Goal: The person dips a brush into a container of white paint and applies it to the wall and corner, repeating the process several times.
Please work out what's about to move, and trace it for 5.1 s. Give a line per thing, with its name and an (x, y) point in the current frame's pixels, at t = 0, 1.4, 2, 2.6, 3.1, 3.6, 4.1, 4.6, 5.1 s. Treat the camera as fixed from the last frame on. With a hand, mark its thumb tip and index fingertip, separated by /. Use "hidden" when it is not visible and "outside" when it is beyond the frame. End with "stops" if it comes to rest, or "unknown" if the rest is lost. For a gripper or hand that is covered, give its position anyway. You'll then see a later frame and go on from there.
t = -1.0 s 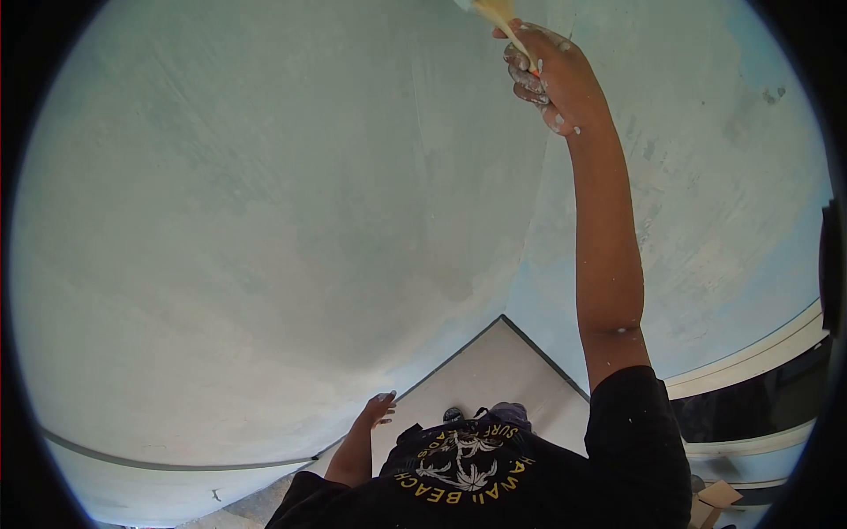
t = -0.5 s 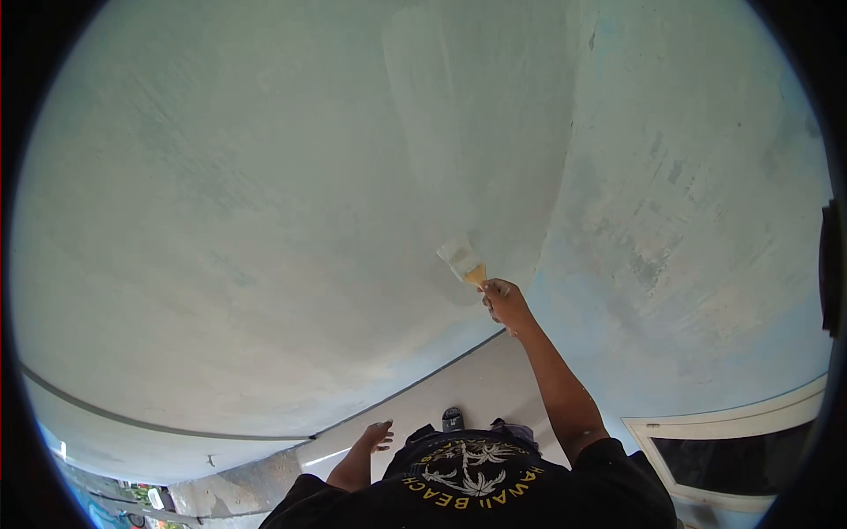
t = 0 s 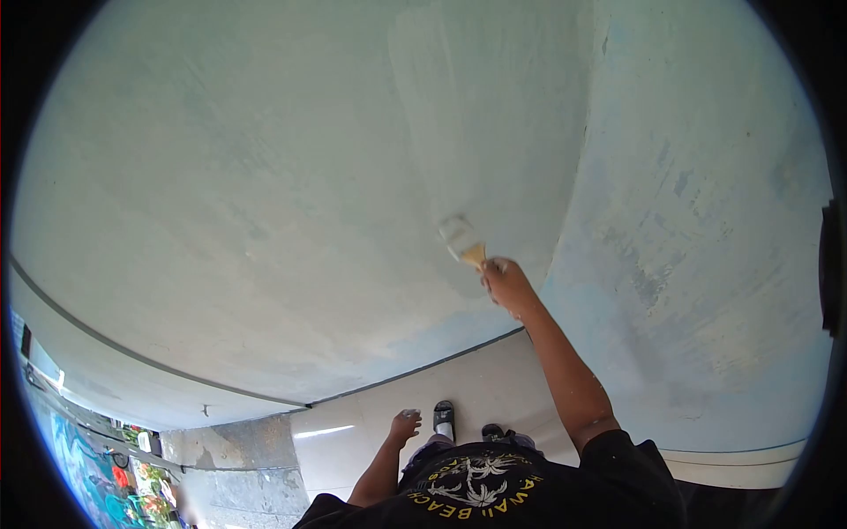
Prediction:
wooden-handled paintbrush: (470, 251) (418, 181) (432, 288) (428, 232) (447, 344) (404, 254) (420, 295) (439, 322) (427, 279)
left hand: (420, 414)/(419, 412) (372, 431)/(377, 436) (372, 440)/(374, 443) (365, 448)/(365, 449) (360, 453)/(360, 455) (372, 440)/(372, 442) (371, 447)/(370, 449) (374, 448)/(374, 450) (387, 469)/(387, 470)
right hand: (485, 261)/(479, 270) (434, 191)/(433, 205) (439, 298)/(436, 308) (438, 260)/(430, 269) (447, 344)/(449, 352) (414, 272)/(410, 285) (426, 308)/(424, 316) (442, 325)/(442, 334) (435, 293)/(430, 302)

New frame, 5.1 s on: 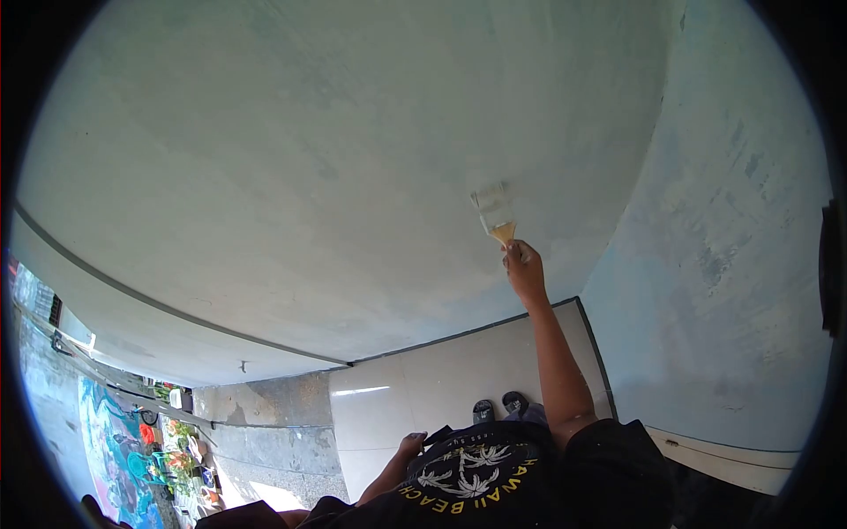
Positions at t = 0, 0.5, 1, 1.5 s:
wooden-handled paintbrush: (502, 230) (500, 251) (501, 252) (495, 217)
right hand: (509, 246)/(502, 255) (507, 260)/(502, 271) (506, 264)/(502, 275) (506, 231)/(499, 248)

